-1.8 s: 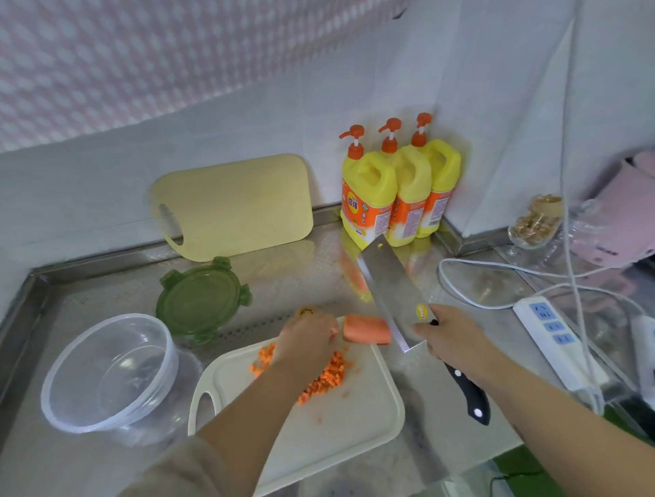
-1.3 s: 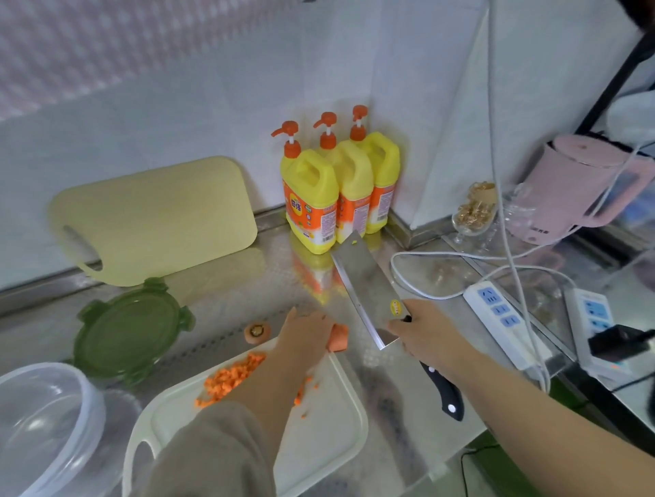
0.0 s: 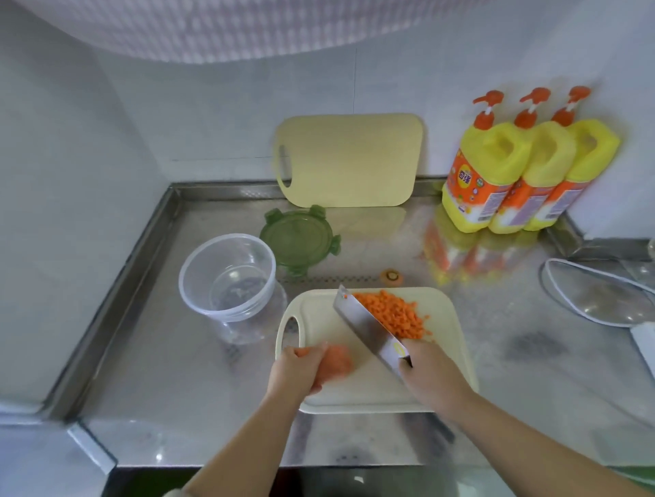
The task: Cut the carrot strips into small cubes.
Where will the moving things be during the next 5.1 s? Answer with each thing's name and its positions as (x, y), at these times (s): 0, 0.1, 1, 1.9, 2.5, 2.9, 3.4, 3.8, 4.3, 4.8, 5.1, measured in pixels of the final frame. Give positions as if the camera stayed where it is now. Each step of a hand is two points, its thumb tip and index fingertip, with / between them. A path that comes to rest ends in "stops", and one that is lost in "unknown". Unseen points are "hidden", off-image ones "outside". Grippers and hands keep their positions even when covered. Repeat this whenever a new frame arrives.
steel cleaver with black handle: (387, 345) (388, 345) (426, 321) (382, 339) (379, 343) (367, 350) (358, 360) (356, 358) (349, 350) (357, 361) (357, 362)
large carrot chunk: (327, 364) (340, 359) (357, 367) (347, 359) (336, 359) (341, 356) (338, 363) stops
left hand: (326, 338)/(318, 353) (332, 334)/(325, 350) (375, 314)/(377, 319) (348, 364)/(344, 336) (341, 363)/(337, 337) (347, 358)/(340, 339) (348, 361)/(338, 352) (346, 358)/(338, 348) (344, 359)/(337, 347) (350, 361)/(338, 357) (350, 362)/(337, 361)
right hand: (404, 355)/(409, 365) (407, 353)/(414, 364) (443, 333)/(452, 343) (401, 353)/(402, 356) (394, 356)/(390, 357) (387, 366)/(382, 364) (388, 390)/(373, 365) (386, 387)/(373, 369) (381, 380)/(367, 369) (384, 387)/(372, 368) (381, 389)/(370, 366)

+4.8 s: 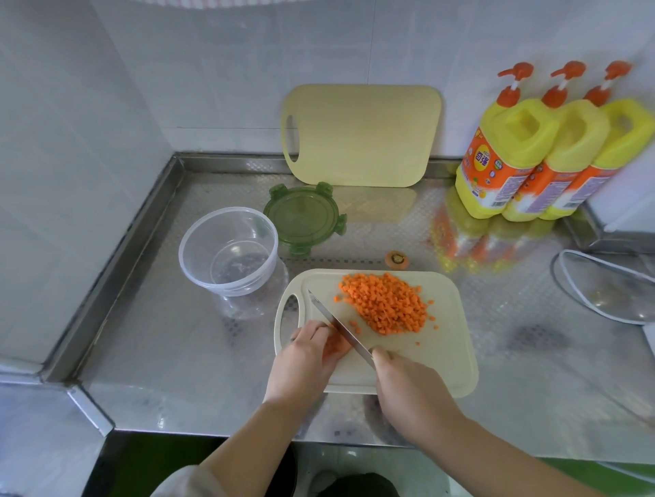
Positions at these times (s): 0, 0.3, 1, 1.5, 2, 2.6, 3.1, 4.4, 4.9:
steel cleaver with black handle: (356, 342) (356, 343) (350, 337) (350, 336) (349, 344) (341, 334) (349, 329) (335, 331) (346, 327)
left hand: (350, 341)/(337, 337) (350, 343)/(336, 341) (337, 351)/(332, 342) (344, 343)/(335, 338) (342, 345)/(327, 343) (335, 344)/(330, 331) (338, 347)/(331, 338) (334, 348)/(326, 334) (330, 354)/(323, 332)
right hand: (382, 369)/(371, 350) (379, 371)/(369, 348) (379, 365)/(365, 346) (379, 357)/(367, 350) (377, 379)/(366, 352) (370, 366)/(356, 341) (375, 345)/(365, 334) (369, 366)/(355, 340) (371, 344)/(364, 338)

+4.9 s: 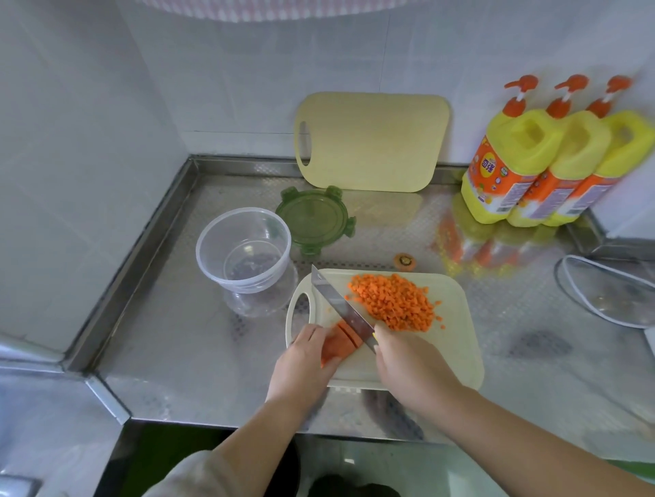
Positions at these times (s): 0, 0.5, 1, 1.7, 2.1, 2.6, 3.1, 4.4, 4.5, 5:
steel cleaver with black handle: (357, 323) (353, 334) (355, 332) (346, 329) (355, 321) (353, 336) (344, 333) (342, 336) (342, 334) (347, 338)
right hand: (382, 339)/(375, 334) (387, 354)/(370, 334) (384, 348)/(369, 323) (376, 354)/(358, 316) (374, 336)/(371, 332) (382, 356)/(366, 331) (369, 359)/(359, 324) (370, 366)/(359, 339) (370, 366)/(358, 340) (374, 356)/(361, 339)

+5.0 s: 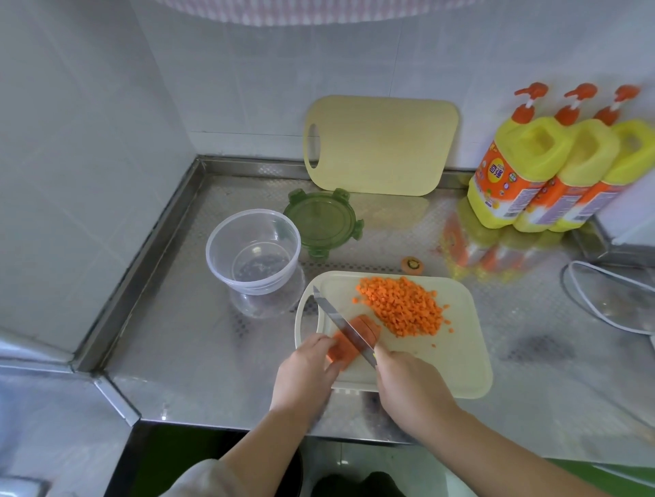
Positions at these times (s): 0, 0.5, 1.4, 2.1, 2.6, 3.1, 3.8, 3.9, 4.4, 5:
right hand: (386, 360)/(372, 342) (385, 369)/(369, 344) (384, 366)/(369, 341) (375, 369)/(367, 346) (379, 355)/(370, 339) (380, 365)/(367, 344) (378, 364)/(367, 351) (378, 359)/(369, 351) (379, 366)/(367, 349) (367, 375)/(361, 361)

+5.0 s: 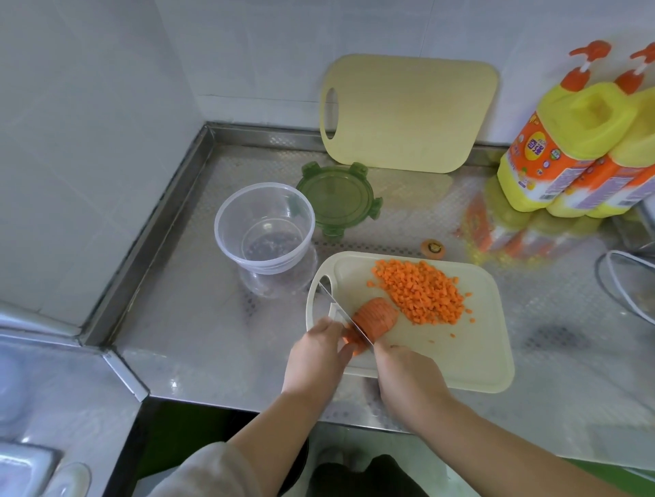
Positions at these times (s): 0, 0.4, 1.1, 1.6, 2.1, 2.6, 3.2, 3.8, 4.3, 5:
right hand: (382, 364)/(376, 348) (392, 351)/(385, 344) (390, 360)/(378, 340) (386, 355)/(380, 351) (387, 354)/(376, 330) (383, 356)/(376, 342) (385, 356)/(376, 336) (385, 360)/(374, 343) (385, 354)/(377, 340) (378, 363)/(372, 346)

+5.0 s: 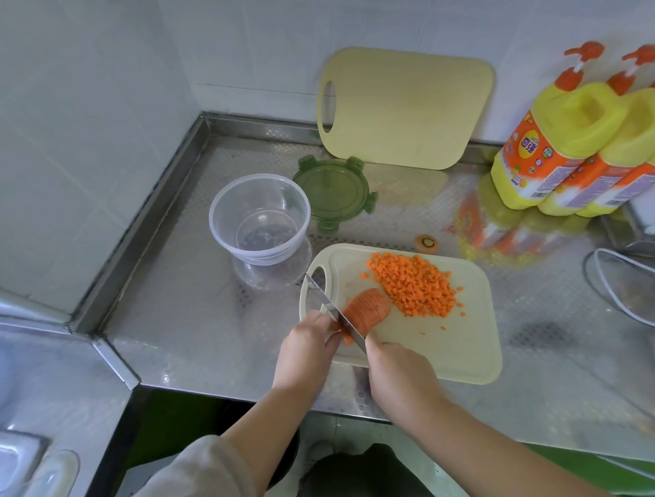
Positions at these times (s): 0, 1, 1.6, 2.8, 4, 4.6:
steel cleaver with black handle: (351, 329) (432, 284) (439, 294) (380, 325) (409, 308) (387, 335)
large carrot chunk: (362, 314) (367, 312) (384, 304) (295, 277) (363, 328) (361, 328)
left hand: (341, 328)/(338, 328) (369, 312)/(364, 274) (389, 304)/(379, 279) (315, 280)/(300, 266) (375, 342)/(366, 312) (358, 322)/(354, 318)
right hand: (371, 354)/(365, 337) (443, 305)/(447, 309) (455, 314)/(458, 315) (396, 320)/(410, 328) (424, 319)/(449, 330) (406, 351)/(406, 360)

